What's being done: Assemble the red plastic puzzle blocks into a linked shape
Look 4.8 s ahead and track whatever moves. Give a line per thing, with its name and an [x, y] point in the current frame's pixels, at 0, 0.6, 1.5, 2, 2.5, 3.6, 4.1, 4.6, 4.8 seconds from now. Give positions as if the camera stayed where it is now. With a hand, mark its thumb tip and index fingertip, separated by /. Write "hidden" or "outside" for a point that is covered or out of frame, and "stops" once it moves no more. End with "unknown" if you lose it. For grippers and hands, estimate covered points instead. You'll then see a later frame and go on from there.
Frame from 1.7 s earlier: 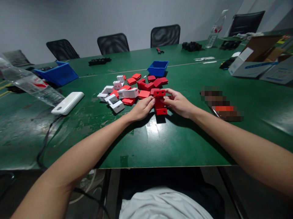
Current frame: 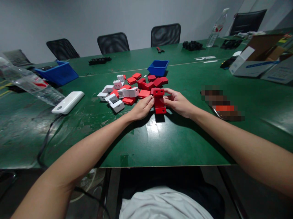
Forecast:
red U-shaped block with holes: [159, 101] [161, 100] [160, 97] [163, 99] [158, 101] [156, 103] [156, 102] [152, 97] [152, 98]
flat red block: [153, 91] [153, 91] [153, 91] [153, 91] hidden [163, 96] [164, 97] [163, 95] [163, 94]
left hand: [157, 99]/[157, 104] [161, 104]/[160, 97] [158, 102]/[158, 94] [162, 112]/[158, 104] [163, 117]/[159, 89] [163, 117]/[154, 93] [163, 117]/[156, 91] [161, 110]/[149, 84] [161, 111]/[151, 85]
right hand: [158, 102]/[156, 92] [159, 101]/[156, 95] [159, 99]/[158, 88] [161, 93]/[162, 91] [160, 99]/[157, 94] [163, 101]/[160, 96] [162, 103]/[160, 94] [166, 83]/[163, 95] [160, 95]/[161, 95]

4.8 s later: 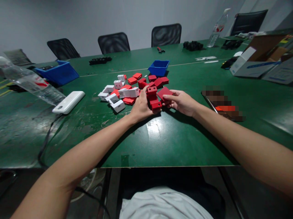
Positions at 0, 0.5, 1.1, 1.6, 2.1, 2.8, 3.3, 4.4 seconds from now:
right hand: [161, 96]/[162, 95] [163, 105]/[162, 96] [160, 97]/[165, 95] [159, 99]/[162, 98] [160, 91]/[160, 95] [163, 101]/[164, 92] [162, 100]/[165, 92] [162, 99]/[165, 91]

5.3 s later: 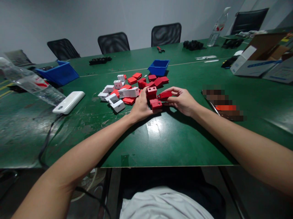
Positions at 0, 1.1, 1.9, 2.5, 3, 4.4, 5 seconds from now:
right hand: [162, 100]/[165, 94] [163, 95]/[167, 91] [162, 100]/[168, 93] [162, 104]/[162, 96] [160, 98]/[162, 95] [165, 96]/[166, 89] [164, 97]/[170, 88]

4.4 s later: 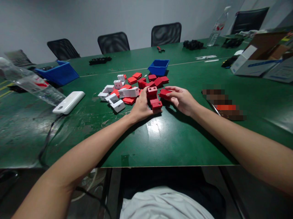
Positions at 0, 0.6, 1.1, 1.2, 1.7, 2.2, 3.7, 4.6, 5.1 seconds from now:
right hand: [165, 95]/[167, 89] [165, 97]/[170, 88] [164, 98]/[169, 91] [164, 98]/[169, 91] [172, 95]/[171, 88] [166, 96]/[170, 90] [161, 98]/[161, 89] [160, 96]/[162, 88] [161, 100]/[166, 90]

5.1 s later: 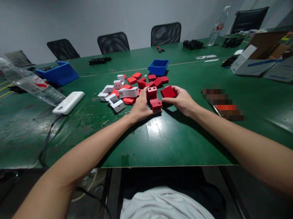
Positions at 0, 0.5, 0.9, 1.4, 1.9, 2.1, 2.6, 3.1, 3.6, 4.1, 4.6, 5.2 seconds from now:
flat red block: [168, 93] [170, 94] [166, 94] [164, 97] [167, 88] [167, 87] [164, 92] [161, 95] stops
right hand: [161, 100]/[166, 90] [160, 101]/[166, 92] [162, 101]/[166, 88] [161, 93]/[165, 93] [166, 83]/[163, 91] [168, 81]/[165, 87] [162, 103]/[164, 88] [160, 105]/[160, 88] [160, 106]/[157, 89] [160, 104]/[157, 90] [161, 106]/[156, 90] [159, 102]/[158, 85]

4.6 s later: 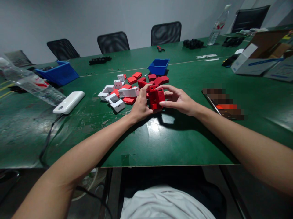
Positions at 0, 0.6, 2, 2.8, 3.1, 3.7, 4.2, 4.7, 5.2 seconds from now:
flat red block: [158, 81] [158, 81] [158, 81] [159, 85] [167, 94] [170, 97] [168, 96] stops
left hand: [162, 111]/[154, 85] [163, 111]/[154, 85] [164, 116]/[158, 88] [164, 116]/[157, 88] [164, 116]/[157, 88] [162, 112]/[152, 87] stops
right hand: [161, 106]/[156, 90] [159, 101]/[158, 84] [162, 94]/[158, 81] [161, 93]/[159, 90] [167, 101]/[167, 102] [164, 99]/[162, 93] [164, 100]/[166, 93] [165, 102]/[164, 94] [164, 99]/[164, 92]

